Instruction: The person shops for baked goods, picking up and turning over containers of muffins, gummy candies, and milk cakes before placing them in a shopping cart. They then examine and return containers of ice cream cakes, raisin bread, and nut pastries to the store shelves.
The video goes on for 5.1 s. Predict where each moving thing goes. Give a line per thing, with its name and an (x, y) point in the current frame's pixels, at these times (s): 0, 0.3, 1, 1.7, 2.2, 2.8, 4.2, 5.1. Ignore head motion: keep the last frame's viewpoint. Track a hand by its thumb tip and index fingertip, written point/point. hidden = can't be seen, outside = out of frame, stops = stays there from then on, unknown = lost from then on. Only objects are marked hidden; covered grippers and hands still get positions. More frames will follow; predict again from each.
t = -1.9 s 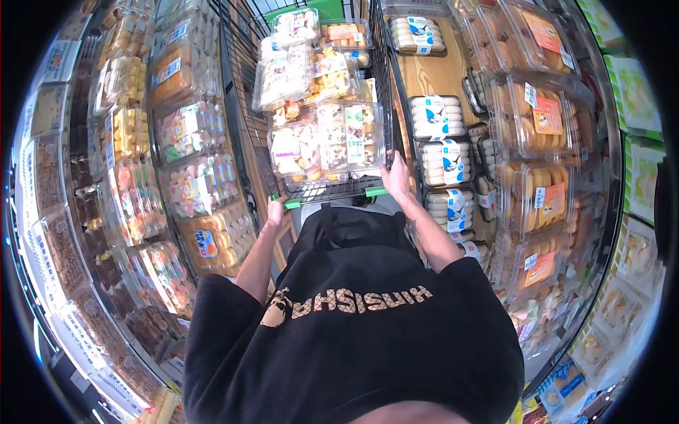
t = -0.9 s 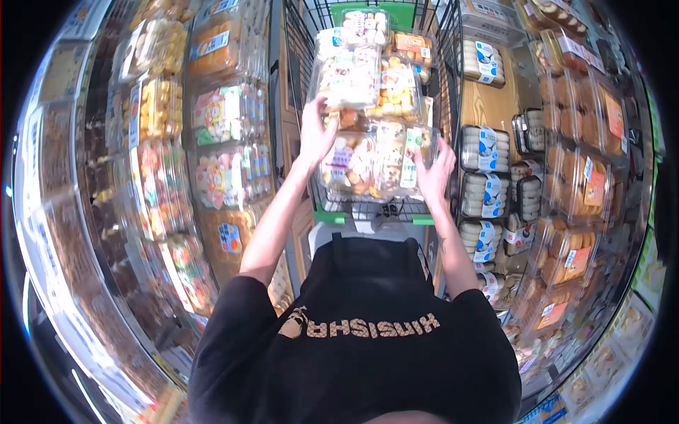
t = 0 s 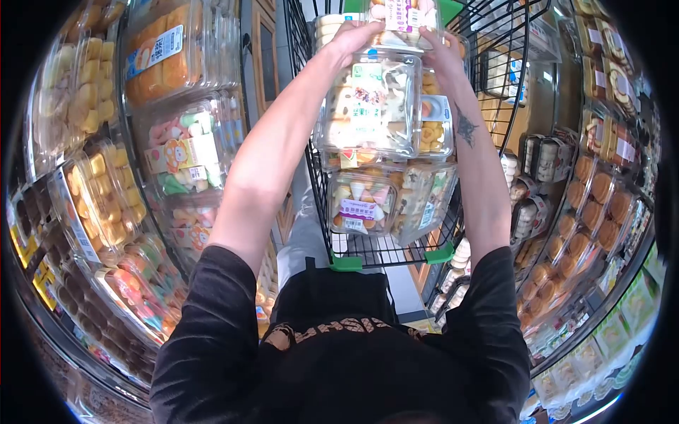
clear box of ice cream cone cakes, purple label: (401, 21) (446, 41) (475, 364) (473, 398) (480, 393) (491, 365) (493, 366) (467, 391)
left hand: (389, 25)/(376, 28) (421, 53)/(396, 36) (506, 385)/(510, 348) (458, 420)/(479, 419) (466, 411)/(487, 415) (476, 403)/(488, 369) (494, 382)/(511, 363) (465, 399)/(479, 389)
right hand: (420, 31)/(435, 35) (473, 72)/(486, 68) (449, 385)/(455, 368) (476, 392)/(482, 404) (479, 392)/(483, 404) (472, 388)/(478, 379) (481, 387)/(485, 374) (452, 403)/(456, 392)

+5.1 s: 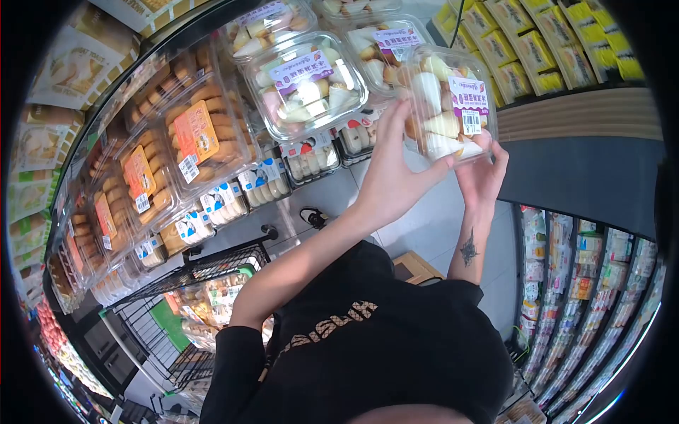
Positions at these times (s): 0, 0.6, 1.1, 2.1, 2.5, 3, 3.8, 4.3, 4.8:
black wire shopping cart with green trim: (196, 313) (196, 313) (196, 313) (213, 321) (218, 344) stops
clear box of ice cream cone cakes, purple label: (451, 106) (422, 40) (414, 32) (410, 26) stops
clear box of ice cream cone cakes, purple label: hidden hidden (247, 336) (247, 336) (252, 340) (257, 324) (256, 331) (231, 349) (212, 315)
left hand: (444, 161)/(408, 107) (415, 70)/(381, 48) (407, 67)/(376, 43) (279, 328)/(275, 328) (265, 347)/(258, 350) (229, 340)/(233, 336) (241, 350)/(236, 344) (219, 390)/(209, 394) (230, 370)/(218, 359)
right hand: (498, 141)/(471, 121) (473, 61)/(454, 56) (469, 49)/(449, 43) (261, 303)/(245, 296) (250, 340)/(240, 330) (260, 326)/(262, 321) (261, 347)/(255, 330) (236, 367)/(232, 358) (230, 373)/(207, 344)

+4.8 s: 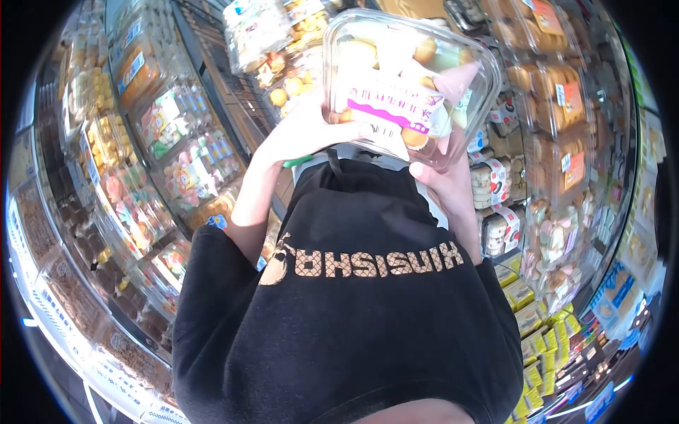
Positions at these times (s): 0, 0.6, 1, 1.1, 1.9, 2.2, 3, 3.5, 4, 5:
black wire shopping cart with green trim: (286, 53) (286, 53) (286, 53) (286, 53) (286, 53) (286, 53) (286, 53) (304, 44) (285, 32) (284, 19)
clear box of ice cream cone cakes, purple label: (408, 90) (489, 162) (457, 193) (463, 193) (553, 230) (557, 229) (563, 234) (563, 234) (563, 234) hidden
left hand: (358, 128)/(357, 95) (557, 227)/(560, 149) (488, 214)/(539, 179) (494, 214)/(528, 189) (577, 264)/(581, 230) (579, 258)/(575, 231) (558, 260)/(578, 239) (355, 146)/(347, 131) (318, 150)/(310, 139) (273, 139)/(268, 142)
right hand: (415, 167)/(430, 110) (453, 245)/(450, 190) (505, 232)/(550, 215) (507, 232)/(551, 220) (554, 287)/(556, 280) (555, 278)/(556, 273) (547, 278)/(550, 283) (445, 153)/(457, 135) (389, 109)/(406, 91) (387, 60)/(394, 42)

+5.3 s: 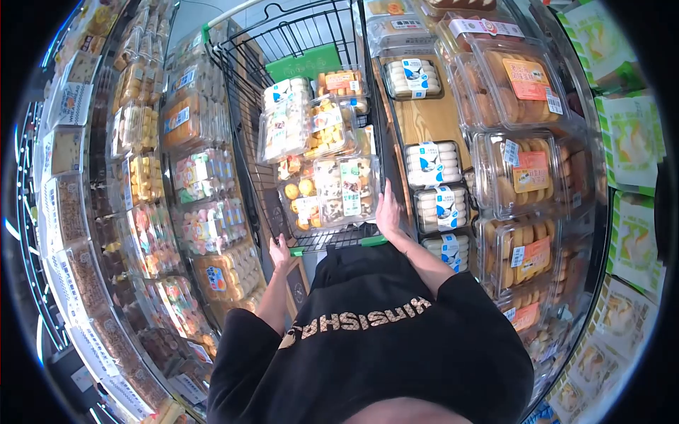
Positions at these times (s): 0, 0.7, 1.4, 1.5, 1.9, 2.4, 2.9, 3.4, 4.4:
black wire shopping cart with green trim: (308, 136) (318, 121) (312, 120) (310, 125) (310, 143) (305, 151) (305, 147) (303, 135) (309, 109)
left hand: (280, 233)/(279, 238) (280, 223)/(278, 222) (275, 215)/(276, 217) (275, 219)/(277, 221) (272, 234)/(274, 236) (274, 242)/(272, 244) (277, 238)/(277, 243) (275, 227)/(276, 231) (274, 204)/(276, 206)
right hand: (381, 196)/(389, 180) (380, 180)/(389, 162) (373, 173)/(384, 154) (371, 178)/(383, 159) (367, 200)/(381, 180) (371, 210)/(381, 189) (370, 205)/(383, 184) (375, 187)/(380, 168) (369, 162)/(381, 138)

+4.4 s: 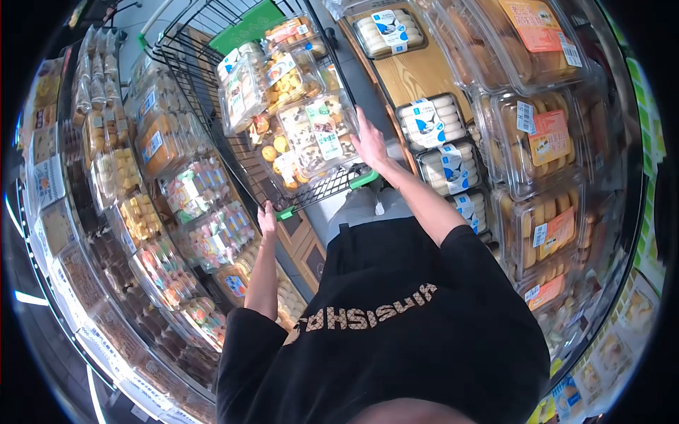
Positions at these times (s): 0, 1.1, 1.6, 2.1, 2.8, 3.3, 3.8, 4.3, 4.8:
black wire shopping cart with green trim: (271, 98) (279, 126) (282, 114) (271, 91) (272, 77) (255, 59) (237, 30) (242, 14) outside
left hand: (268, 201)/(272, 202) (282, 232)/(284, 232) (279, 220)/(282, 223) (272, 200)/(273, 201) (256, 181)/(258, 184) (250, 168)/(252, 170) (244, 146)/(248, 150) (247, 132)/(251, 138) (233, 105)/(236, 110)
right hand: (354, 136)/(361, 107) (368, 170)/(373, 148) (368, 152)/(370, 129) (358, 126)/(361, 101) (349, 107)/(346, 83) (334, 93)/(338, 68) (327, 75)/(334, 48) (330, 51)/(331, 29) (313, 24)/(311, 8)

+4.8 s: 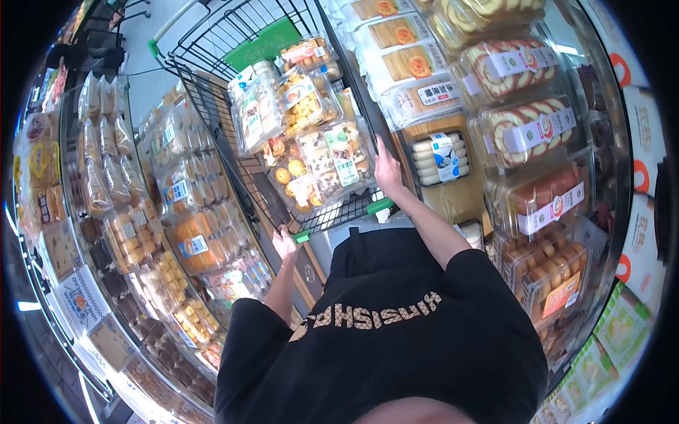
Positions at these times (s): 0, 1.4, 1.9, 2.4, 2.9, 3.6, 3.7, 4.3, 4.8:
black wire shopping cart with green trim: (284, 114) (273, 84) (254, 56) stops
clear box of nut pastries, green label: (336, 156) (336, 156) (301, 93) (259, 97) (193, 95) (194, 141) (200, 131) (172, 136) (164, 141)
left hand: (284, 225)/(286, 227) (248, 162)/(239, 166) (293, 106)/(282, 115) (233, 110)/(231, 114) (180, 126)/(184, 122) (188, 145)/(193, 132) (212, 159)/(212, 151) (171, 168)/(180, 161) (161, 169)/(167, 163)
right hand: (379, 157)/(380, 134) (334, 89)/(336, 67) (318, 101)/(322, 113) (298, 93)/(313, 96) (222, 91)/(222, 69) (216, 126)/(203, 101) (204, 114)/(204, 90) (182, 108)/(191, 105) (176, 111)/(183, 109)

